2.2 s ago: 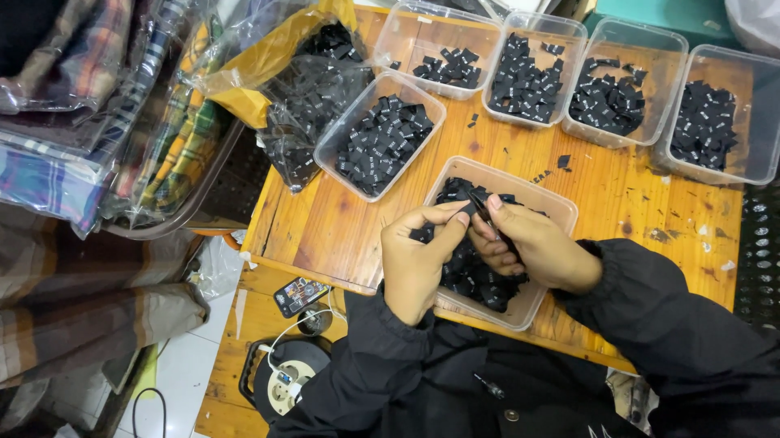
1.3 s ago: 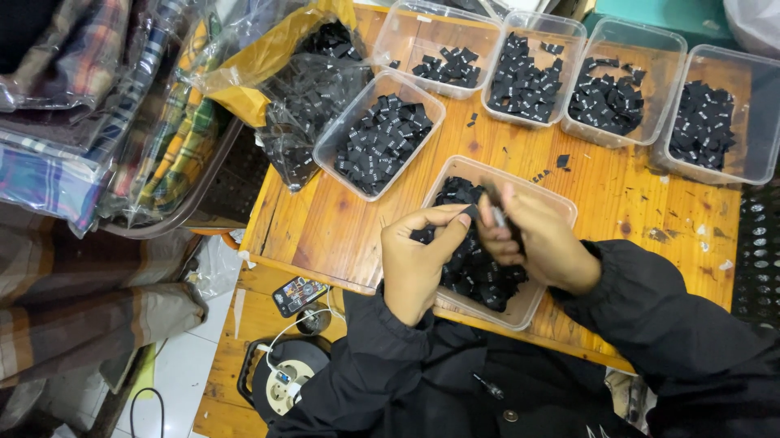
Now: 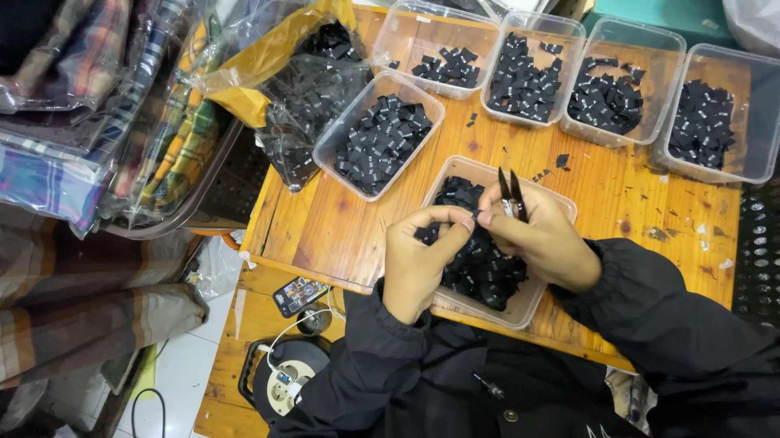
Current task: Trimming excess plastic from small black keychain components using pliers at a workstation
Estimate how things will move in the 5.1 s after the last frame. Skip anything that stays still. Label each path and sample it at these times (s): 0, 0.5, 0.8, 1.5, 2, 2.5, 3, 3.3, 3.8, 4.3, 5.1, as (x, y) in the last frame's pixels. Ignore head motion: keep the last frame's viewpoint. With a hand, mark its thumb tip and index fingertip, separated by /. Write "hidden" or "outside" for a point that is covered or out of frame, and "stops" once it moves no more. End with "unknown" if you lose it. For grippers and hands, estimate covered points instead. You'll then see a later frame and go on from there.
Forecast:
black thread snips: (512, 200) (495, 216) (484, 219) (480, 214) (479, 214) (481, 213) (516, 196) (577, 146) (464, 97) (486, 117) (525, 225)
small black label: (475, 215) (467, 209) (469, 210) (470, 211) (469, 212) (470, 212) (473, 214) (517, 164) (426, 121) hidden hidden
left hand: (474, 217)/(470, 214) (470, 212)/(464, 208) (470, 214)/(465, 211) (470, 217)/(465, 212) (470, 216)/(466, 211) (471, 214)/(466, 208) (468, 216)/(472, 209) (456, 213)/(480, 219) (420, 204)/(486, 197) (420, 197)/(478, 186) (436, 198)/(483, 183)
right hand: (481, 215)/(478, 207) (499, 192)/(477, 221) (483, 198)/(482, 239) (478, 195)/(490, 240) (479, 194)/(491, 241) (484, 190)/(490, 237) (479, 209)/(475, 201) (526, 160)/(523, 151) (432, 119)/(431, 107) (448, 134)/(444, 130) (495, 240)/(478, 227)

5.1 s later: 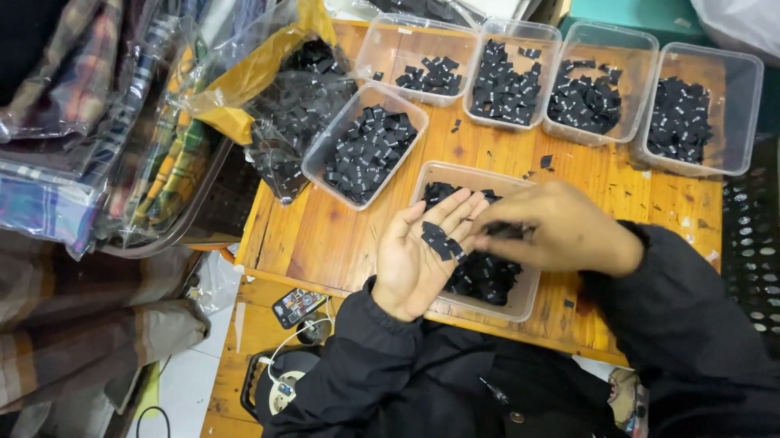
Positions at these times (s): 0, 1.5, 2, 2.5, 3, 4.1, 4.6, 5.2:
black thread snips: (506, 229) (478, 263) (493, 232) (512, 207) (489, 221) (477, 224) stops
small black label: hidden hidden (448, 237) (470, 225) (462, 217) stops
left hand: (420, 206)/(466, 189) (405, 199)/(469, 187) (411, 201)/(474, 189) (472, 233)/(468, 220) (454, 219)/(457, 213) stops
right hand: (477, 245)/(460, 233) (477, 263)/(457, 252) (463, 241)/(457, 237) (471, 214)/(468, 220) (484, 194)/(471, 239) (475, 198)/(495, 245) stops

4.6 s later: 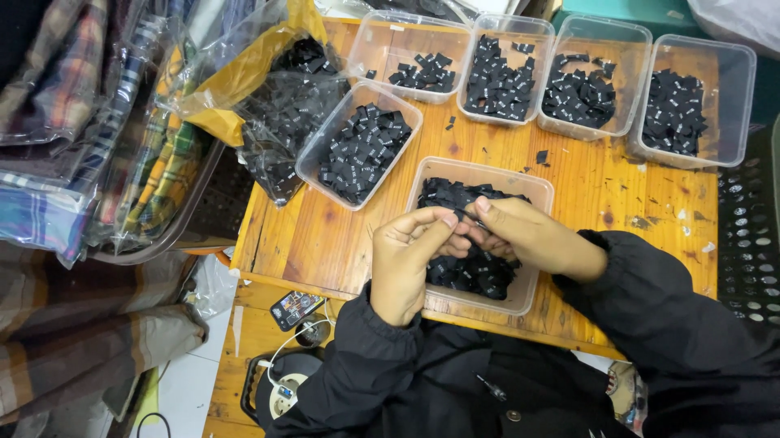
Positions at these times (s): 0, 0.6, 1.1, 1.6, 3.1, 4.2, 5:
black thread snips: (478, 223) (473, 221) (496, 206) (502, 197) (477, 217) (474, 212) (517, 190)
right hand: (478, 196)/(483, 245) (472, 197)/(488, 247) (458, 238)/(455, 217) (469, 211)/(464, 210) (479, 193)/(471, 238) (477, 193)/(479, 238) (474, 199)/(475, 195)

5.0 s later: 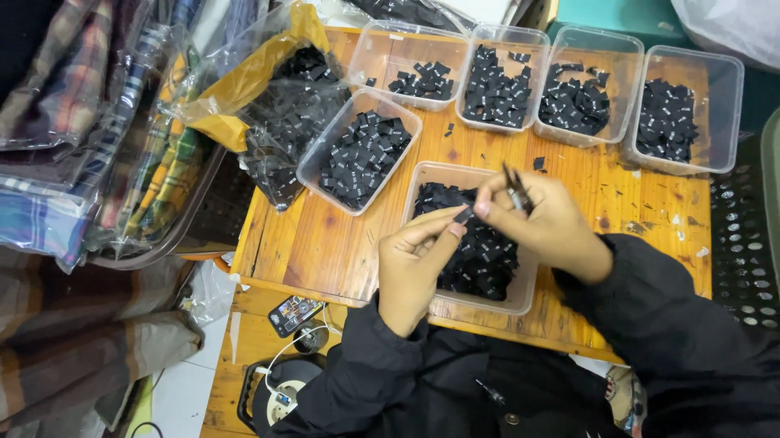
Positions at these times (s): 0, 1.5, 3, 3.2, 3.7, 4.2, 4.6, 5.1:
black thread snips: (517, 195) (506, 188) (505, 185) (503, 193) (499, 191) (515, 171) (503, 200) (493, 183)
clear plastic tub of black labels: (475, 238) (475, 238) (475, 238) (469, 225) stops
left hand: (462, 226)/(464, 217) (465, 221)/(467, 216) (451, 228)/(454, 205) (473, 228)/(469, 205) (451, 215)/(451, 202) (452, 226)/(464, 199) (452, 211)/(456, 205) (452, 211)/(457, 200)
right hand: (475, 204)/(476, 200) (484, 214)/(470, 201) (484, 216)/(520, 217) (481, 221)/(520, 221) (482, 227)/(477, 220) (482, 207)/(478, 199) (467, 204)/(458, 203) (457, 201)/(453, 198)

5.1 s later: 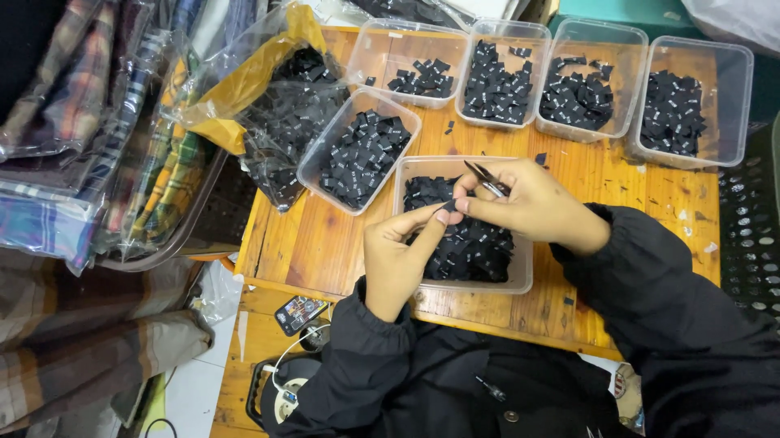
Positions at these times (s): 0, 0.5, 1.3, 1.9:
black thread snips: (489, 183) (482, 178) (453, 205) (452, 206)
right hand: (454, 202)/(449, 199) (470, 172)/(458, 205) (456, 184)/(465, 232) (453, 188)/(469, 232)

